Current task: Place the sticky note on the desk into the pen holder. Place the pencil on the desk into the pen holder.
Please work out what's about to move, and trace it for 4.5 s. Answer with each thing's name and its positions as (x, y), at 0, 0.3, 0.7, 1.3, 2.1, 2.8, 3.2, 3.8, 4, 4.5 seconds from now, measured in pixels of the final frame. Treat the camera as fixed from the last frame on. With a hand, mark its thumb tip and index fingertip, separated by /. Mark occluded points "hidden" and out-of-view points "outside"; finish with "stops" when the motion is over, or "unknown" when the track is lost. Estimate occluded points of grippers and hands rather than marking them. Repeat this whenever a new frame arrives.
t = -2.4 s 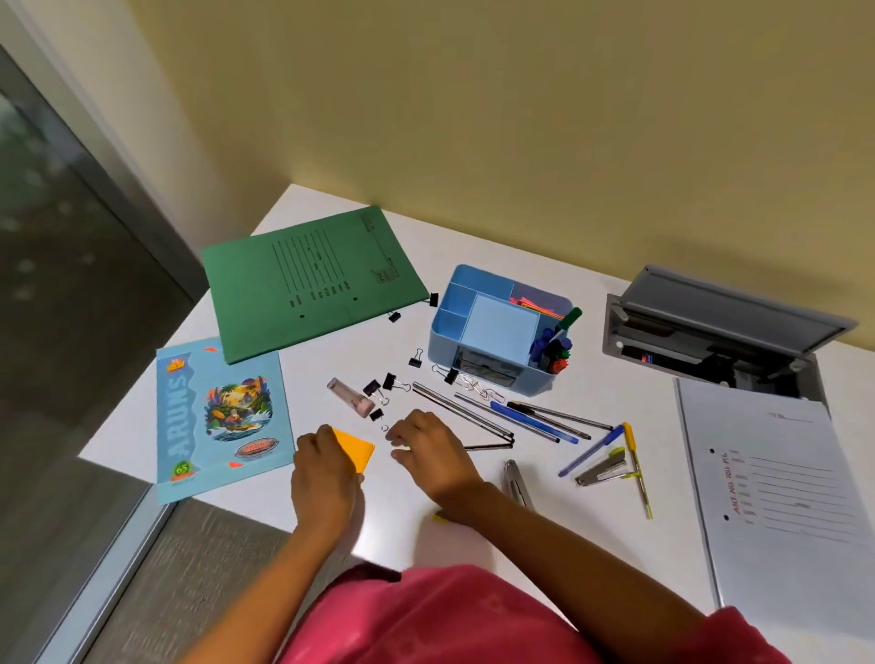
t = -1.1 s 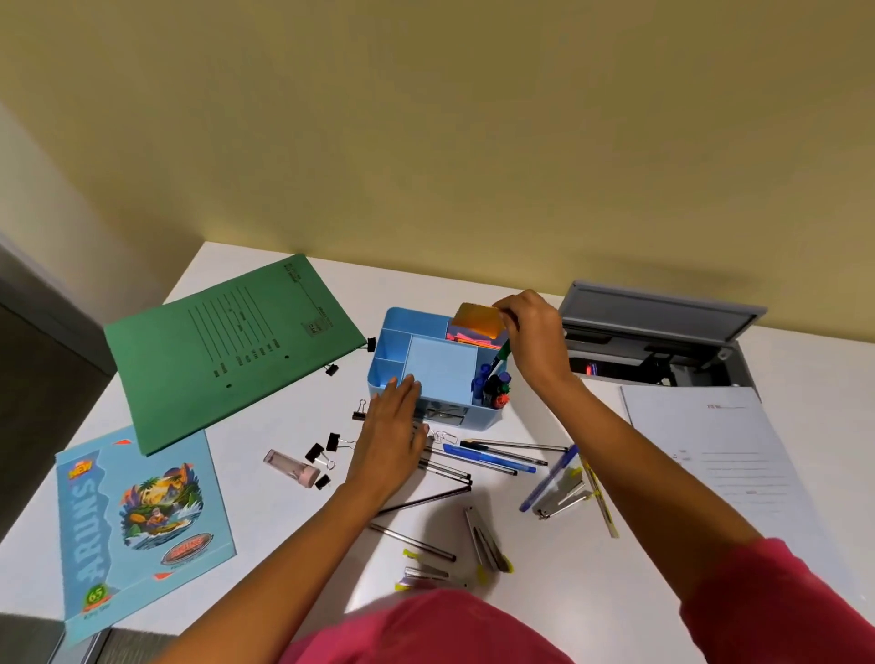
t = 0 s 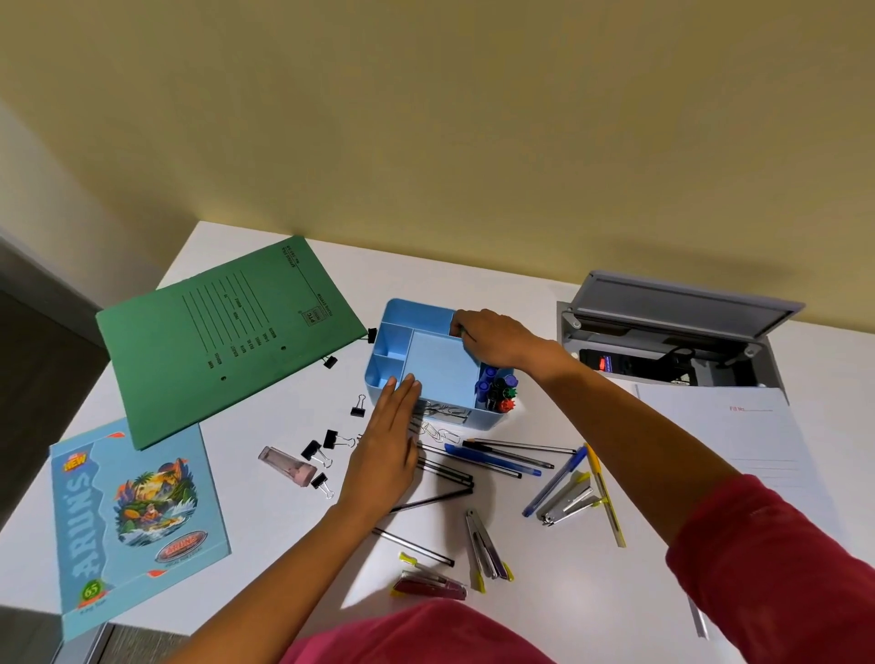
yellow pen: (606, 497) (606, 497) (602, 481) (598, 459) (428, 349) (398, 360) stops
blue-capped pen: (554, 482) (554, 482) (554, 482) (554, 482) (554, 482) (554, 482) (542, 499) (588, 435) (541, 404) (399, 366)
left hand: (408, 436)/(417, 381) (407, 435)/(415, 380) (410, 437)/(416, 381) (408, 437)/(416, 382) (370, 372)/(367, 378) stops
right hand: (467, 329)/(458, 333) (470, 316)/(466, 318) (577, 379)/(567, 376) (599, 475)/(607, 477) (428, 353)/(438, 312) (444, 369)/(438, 340) (579, 450)/(581, 441) (582, 427)/(600, 421) (558, 391)/(569, 380) (398, 358)/(407, 351)

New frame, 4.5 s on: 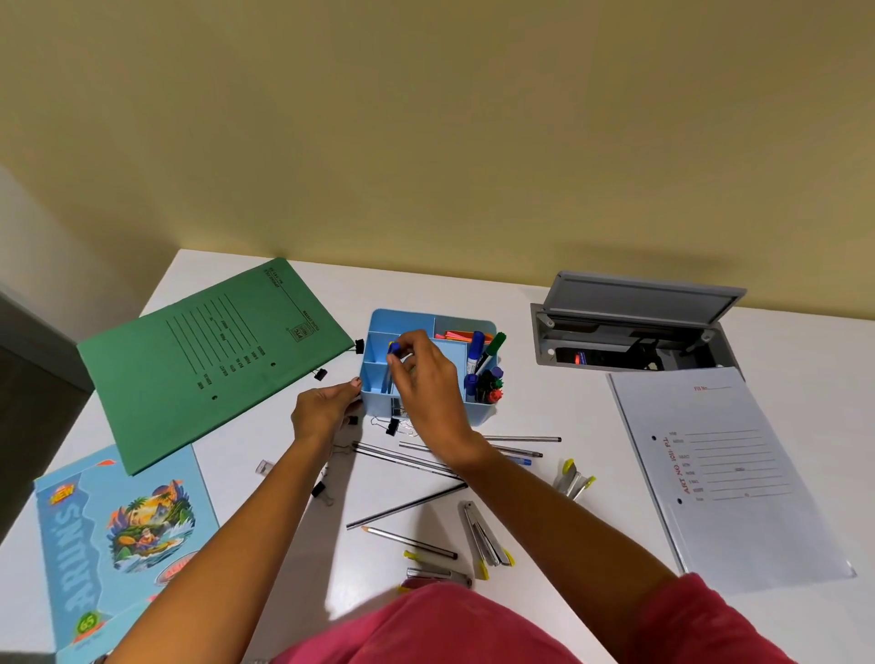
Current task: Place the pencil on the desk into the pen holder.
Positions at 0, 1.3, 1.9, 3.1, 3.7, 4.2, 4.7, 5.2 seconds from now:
blue-capped pen: (392, 363) (371, 378) stops
blue pen: (517, 460) (459, 447) (386, 346) (364, 382) stops
black pen: (517, 450) (517, 450) (517, 450) (517, 450) (517, 450) (517, 450) (517, 450) (451, 456)
short striped pencil: (410, 542) (410, 542) (410, 542) (410, 542) (390, 538) (401, 541) stops
left hand: (359, 380)/(359, 387) (358, 381)/(358, 388) (358, 379)/(360, 385) (346, 425)/(357, 432) (342, 545)/(355, 521) (360, 557)/(361, 509) (374, 562)/(358, 504) (382, 547)/(362, 488)
right hand: (391, 355)/(399, 348) (476, 455)/(475, 445) (379, 353)/(387, 341) (427, 496)/(421, 500) (428, 532)/(423, 538) (434, 535)/(429, 535) (490, 457)/(488, 443) (468, 446)/(462, 437)

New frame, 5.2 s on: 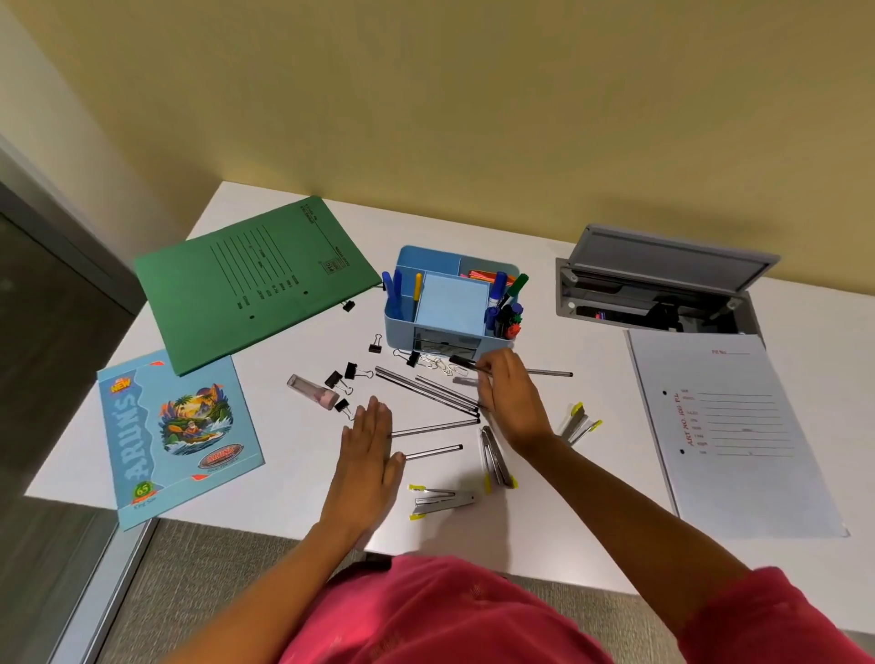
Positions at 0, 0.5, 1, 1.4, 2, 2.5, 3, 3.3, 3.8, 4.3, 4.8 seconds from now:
black pen: (469, 364) (426, 265) (405, 292) hidden hidden hidden hidden hidden hidden hidden hidden
striped pencil: (427, 387) (427, 387) (427, 387) (427, 387) (427, 387) (427, 387) (412, 379) (414, 370) (425, 237) (425, 269) (424, 259)
striped pencil: (425, 393) (425, 393) (425, 393) (425, 393) (425, 393) (425, 393) (425, 393) (425, 393) (425, 393) (440, 399) (417, 368)
striped pencil: (447, 392) (447, 392) (447, 392) (447, 392) (447, 392) (447, 392) (447, 392) (447, 392) (447, 392) (443, 400) (417, 358)
left hand: (399, 452)/(383, 404) (365, 312)/(362, 277) (382, 310)/(383, 270) (368, 327)/(389, 286) (360, 342)/(373, 306) (379, 404)/(386, 390) (390, 403)/(389, 390) (391, 389)/(389, 390) (409, 356)/(395, 386) (406, 376)/(393, 384) (404, 356)/(404, 366)
right hand: (484, 374)/(479, 366) (421, 273)/(441, 251) (418, 283)/(421, 261) (395, 304)/(396, 286) (409, 303)/(410, 292) (443, 411)/(436, 398) (437, 398)/(452, 383) (425, 385)/(434, 383) (438, 221)/(433, 226) (435, 255)/(434, 248) (428, 350)/(427, 336)

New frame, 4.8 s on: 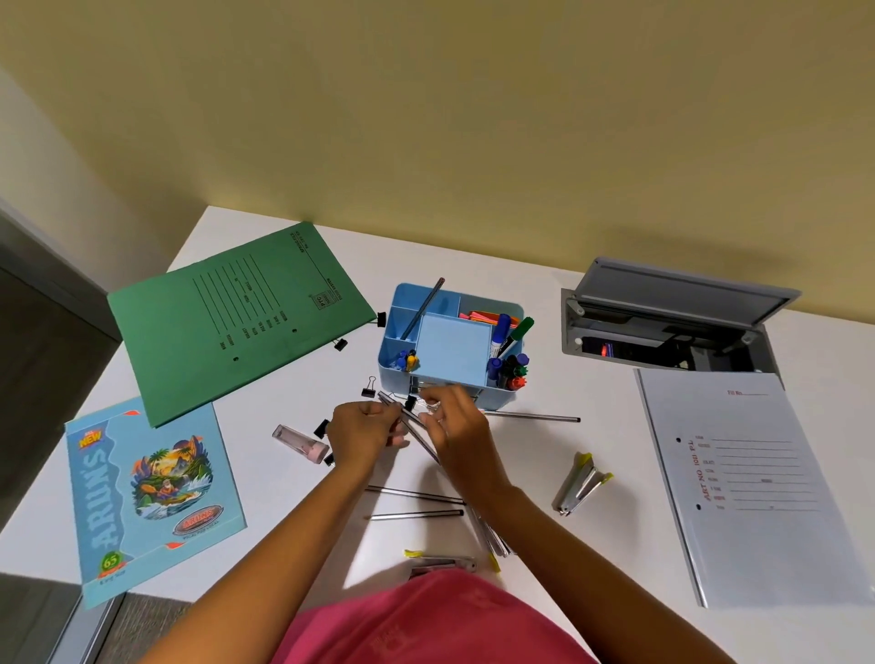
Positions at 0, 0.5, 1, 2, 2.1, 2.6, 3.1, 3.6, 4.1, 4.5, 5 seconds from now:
striped pencil: (413, 430) (388, 385) (382, 385) (399, 299) (401, 305) (417, 309) stops
striped pencil: (413, 418) (424, 336) (425, 306) stops
striped pencil: (532, 416) (532, 416) (532, 416) (532, 416) (532, 416) (532, 416) (517, 429) (460, 450) (447, 294) (418, 318) (417, 310)
short striped pencil: (414, 515) (414, 515) (414, 515) (414, 515) (414, 515) (414, 515) (414, 515) (414, 515) (414, 515) (421, 518) (412, 489)
left hand: (400, 410)/(399, 422) (378, 374)/(378, 369) (367, 363)/(371, 361) (402, 278)/(402, 278) (404, 293)/(405, 299) (380, 336)/(382, 334) (359, 474)/(367, 479) (348, 490)/(356, 492) (376, 511)/(372, 499) (379, 502)/(372, 508) (352, 491)/(359, 497)
right hand: (426, 408)/(424, 391) (425, 327)/(426, 322) (430, 294)/(431, 298) (479, 355)/(477, 341) (487, 363)/(484, 350) (565, 400)/(549, 380) (539, 464)/(532, 433) (492, 448)/(490, 448) (451, 287)/(447, 288) (428, 305)/(427, 303) (432, 342)/(424, 336)

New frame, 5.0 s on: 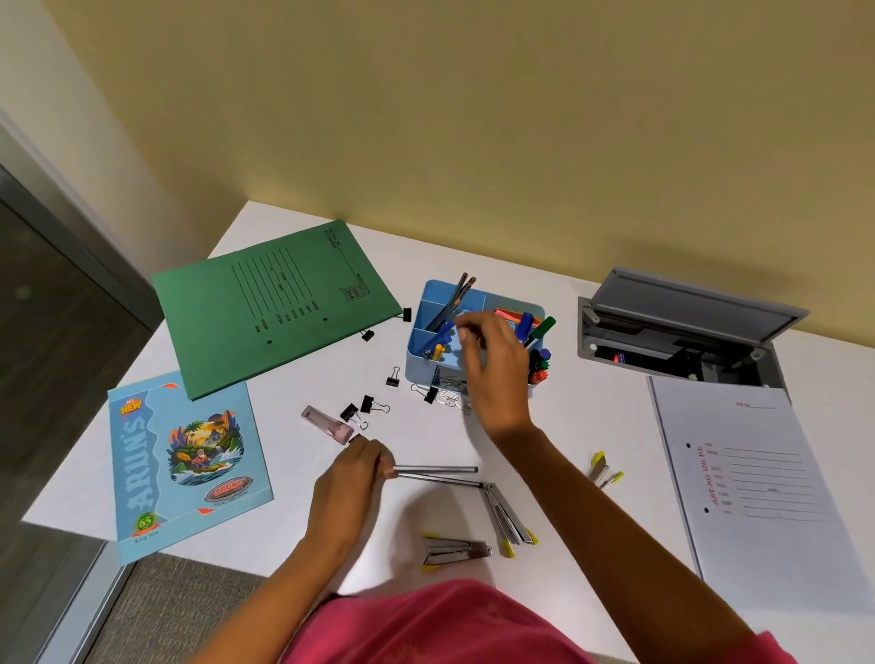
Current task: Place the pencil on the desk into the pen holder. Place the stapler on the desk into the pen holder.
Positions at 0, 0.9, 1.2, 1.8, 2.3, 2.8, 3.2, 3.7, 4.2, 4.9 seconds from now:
striped pencil: (439, 479) (439, 478) (436, 476) (405, 394) (408, 343) (467, 260) (449, 305) (459, 309) stops
short striped pencil: (435, 470) (454, 284) (447, 306) (423, 304) stops
small pink stapler: (327, 424) (327, 424) (327, 424) hidden hidden hidden (321, 413) (320, 412) (397, 359) (427, 314)
left hand: (379, 468)/(386, 473) (391, 464)/(396, 452) (380, 474)/(385, 467) (356, 417)/(368, 406) (352, 334)/(359, 327) (353, 302)/(362, 292) (337, 406)/(319, 412) (337, 421)/(306, 406) (386, 351)/(394, 352) (410, 345)/(418, 332)
right hand: (466, 328)/(459, 322) (468, 266)/(461, 277) (464, 290)/(459, 286) (444, 369)/(439, 354) (472, 346)/(458, 342) (460, 249)/(454, 263) (455, 281)/(455, 290) (487, 294)/(481, 276) (396, 359)/(393, 336) (445, 311)/(435, 300)

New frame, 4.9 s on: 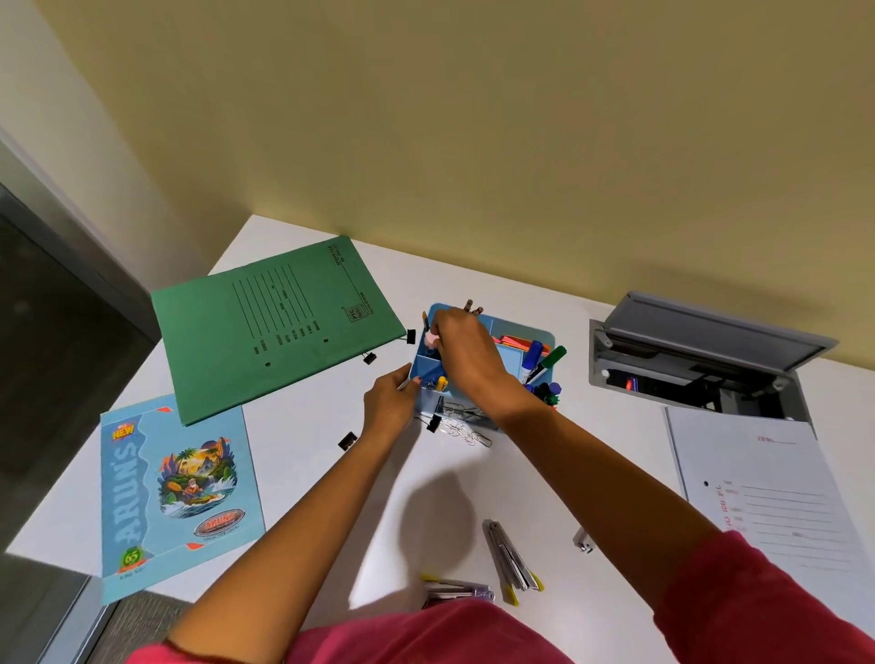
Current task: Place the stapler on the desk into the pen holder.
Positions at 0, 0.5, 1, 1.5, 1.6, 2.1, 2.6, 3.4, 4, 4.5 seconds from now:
blue pen holder: (485, 367) (485, 367) (485, 367) (485, 367) (487, 380) (487, 401) (486, 404) (481, 384) (476, 385) (477, 392)
silver and yellow stapler: (584, 541) (584, 541) (584, 541) (584, 541) (584, 541) (606, 528) (629, 486) (525, 346) (511, 368) (516, 371)
left hand: (412, 375)/(421, 360) (415, 375)/(421, 362) (415, 378)/(418, 366) (412, 379)/(417, 373) (411, 383)/(420, 392) (403, 391)/(404, 411) (398, 377)/(414, 376) (416, 339)/(439, 328) (421, 329)/(434, 325) (373, 407)/(389, 408)
right hand: (450, 340)/(439, 327) (428, 330)/(421, 320) (442, 315)/(449, 312) (552, 369)/(546, 363) (570, 409)/(566, 399) (598, 509)/(632, 511) (612, 469)/(645, 459) (504, 350)/(518, 347) (495, 360)/(505, 358) (563, 373)/(556, 369)

